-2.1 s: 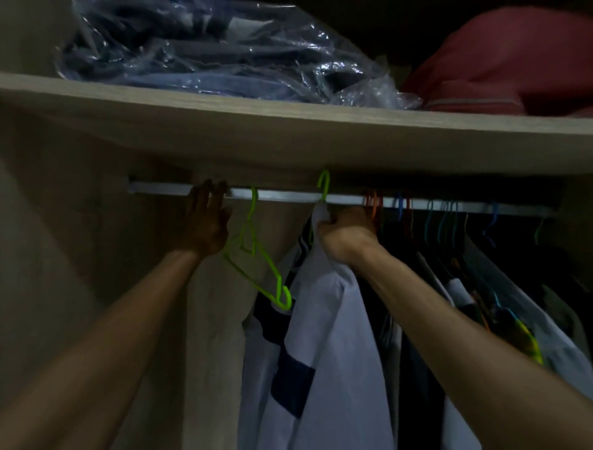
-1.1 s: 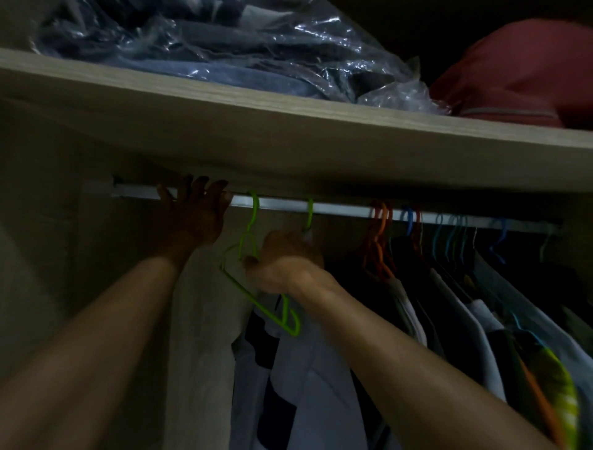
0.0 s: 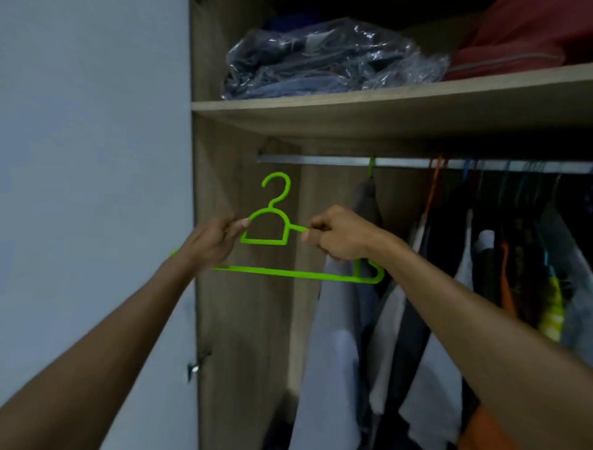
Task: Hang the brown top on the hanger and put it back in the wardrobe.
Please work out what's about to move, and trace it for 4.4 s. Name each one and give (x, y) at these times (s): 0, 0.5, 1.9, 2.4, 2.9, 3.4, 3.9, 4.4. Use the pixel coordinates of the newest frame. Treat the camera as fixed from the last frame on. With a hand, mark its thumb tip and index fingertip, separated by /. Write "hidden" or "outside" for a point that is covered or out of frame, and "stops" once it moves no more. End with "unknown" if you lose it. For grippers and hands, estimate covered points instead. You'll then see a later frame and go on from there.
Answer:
green plastic hanger: (269, 237) outside hidden hidden hidden hidden hidden hidden
left hand: (248, 221)/(236, 237) outside unknown
right hand: (304, 232)/(315, 247) outside/(64, 325) unknown

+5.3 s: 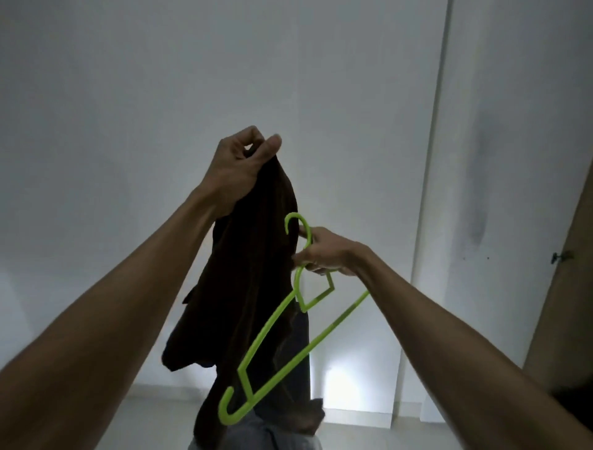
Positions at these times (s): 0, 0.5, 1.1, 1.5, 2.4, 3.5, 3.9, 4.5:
green plastic hanger: (310, 299) (284, 255) (317, 278) (316, 269) (301, 282) (297, 240) (241, 254) (231, 219)
brown long-sleeved top: (250, 292) (232, 337) (274, 325) (275, 326) (254, 344) (192, 366) (205, 344) (231, 343)
left hand: (281, 138)/(266, 159) (222, 179)/(240, 215) (251, 201)/(262, 199) (264, 217)/(264, 210) (250, 242)/(241, 234) (204, 229)/(202, 237) (224, 206)/(220, 221) (213, 194)/(212, 211)
right hand: (294, 266)/(284, 248) (298, 213)/(288, 211) (301, 237)/(286, 221) (288, 221)/(291, 221) (273, 232)/(281, 239) (278, 181)/(297, 203) (243, 192)/(234, 214) (249, 222)/(254, 221)

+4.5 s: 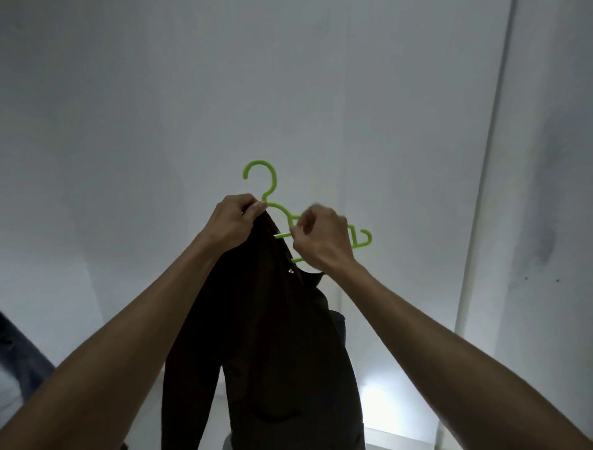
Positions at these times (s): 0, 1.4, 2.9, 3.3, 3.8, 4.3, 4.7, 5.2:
green plastic hanger: (278, 225) (264, 254) (305, 247) (320, 232) (298, 236) (295, 230) (275, 217) (303, 212)
brown long-sleeved top: (273, 343) (275, 351) (313, 342) (310, 347) (290, 345) (298, 340) (282, 328) (287, 322)
left hand: (263, 200)/(262, 217) (256, 232)/(253, 246) (266, 204)/(264, 222) (220, 234)/(213, 264) (229, 227)/(234, 239) (253, 224)/(254, 234) (232, 212)/(234, 223) (265, 213)/(263, 222)
right hand: (295, 228)/(300, 228) (297, 218)/(310, 235) (309, 165)/(298, 182) (328, 150)/(317, 168) (308, 155)/(297, 172) (299, 147)/(288, 164) (325, 218)/(330, 231) (349, 213)/(353, 221)

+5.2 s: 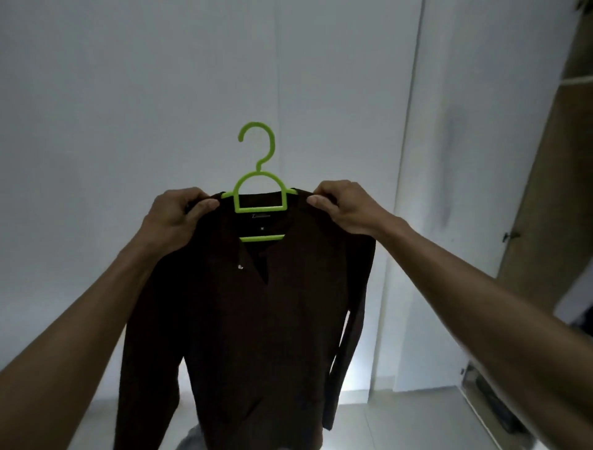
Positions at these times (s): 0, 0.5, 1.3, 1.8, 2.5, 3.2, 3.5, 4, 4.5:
green plastic hanger: (260, 199) (381, 215) (554, 203) (529, 185) (572, 178) outside outside outside outside
brown long-sleeved top: (255, 320) (362, 329) (563, 343) (519, 273) (556, 234) outside outside outside outside
left hand: (216, 202)/(213, 212) (338, 214)/(330, 224) (526, 197)/(513, 208) (498, 176)/(495, 184) (542, 162)/(539, 171) outside outside outside outside
right hand: (310, 196)/(314, 205) (437, 220)/(438, 224) outside (582, 180)/(589, 191) (583, 167)/(577, 166) outside outside outside outside

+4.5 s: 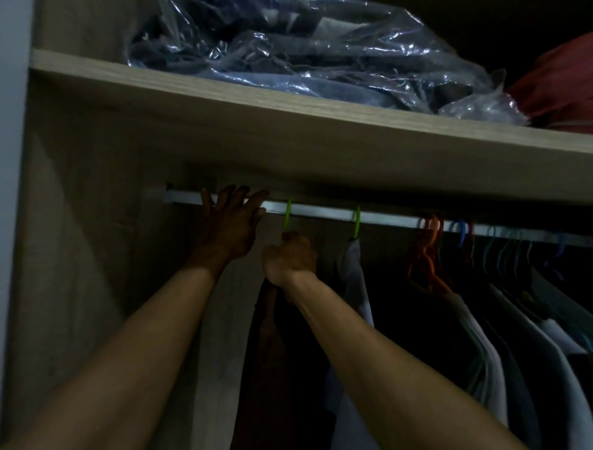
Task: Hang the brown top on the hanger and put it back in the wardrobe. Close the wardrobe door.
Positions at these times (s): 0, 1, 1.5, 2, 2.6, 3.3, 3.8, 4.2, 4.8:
green plastic hanger: (287, 223) (300, 244) (296, 247) (296, 247) hidden hidden hidden hidden hidden
brown long-sleeved top: (283, 376) outside outside outside hidden hidden hidden hidden hidden
white wardrobe door: (11, 186) (11, 186) (11, 186) hidden outside (308, 308) (354, 386) hidden hidden
left hand: (258, 207)/(264, 188) (258, 279)/(232, 236) unknown
right hand: (270, 246)/(281, 236) (330, 319)/(327, 275) unknown

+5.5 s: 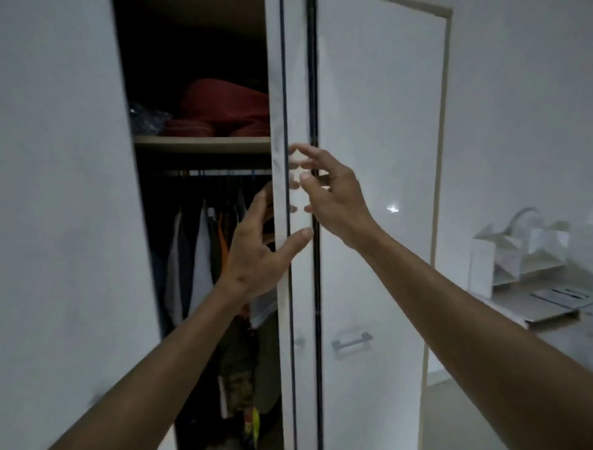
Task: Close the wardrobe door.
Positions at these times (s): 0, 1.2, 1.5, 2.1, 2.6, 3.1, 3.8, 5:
mirrored wardrobe door: (295, 223) (230, 207) (229, 211) (224, 207) (224, 207) (224, 207) hidden hidden
white wardrobe door: (378, 223) (378, 223) (378, 223) (378, 223) (372, 207) (426, 232) (492, 214) (505, 221)
left hand: (309, 227)/(287, 180) (163, 215)/(146, 184) (167, 213)/(148, 185) (311, 238)/(303, 216) (324, 227)/(320, 217) (411, 257)/(398, 234) (580, 272)/(517, 210) (546, 260)/(533, 216)
right hand: (305, 173)/(297, 146) (184, 202)/(185, 169) (190, 201)/(187, 170) (307, 197)/(300, 177) (320, 200)/(317, 191) (398, 186)/(391, 173) (541, 178)/(544, 146) (545, 200)/(546, 173)

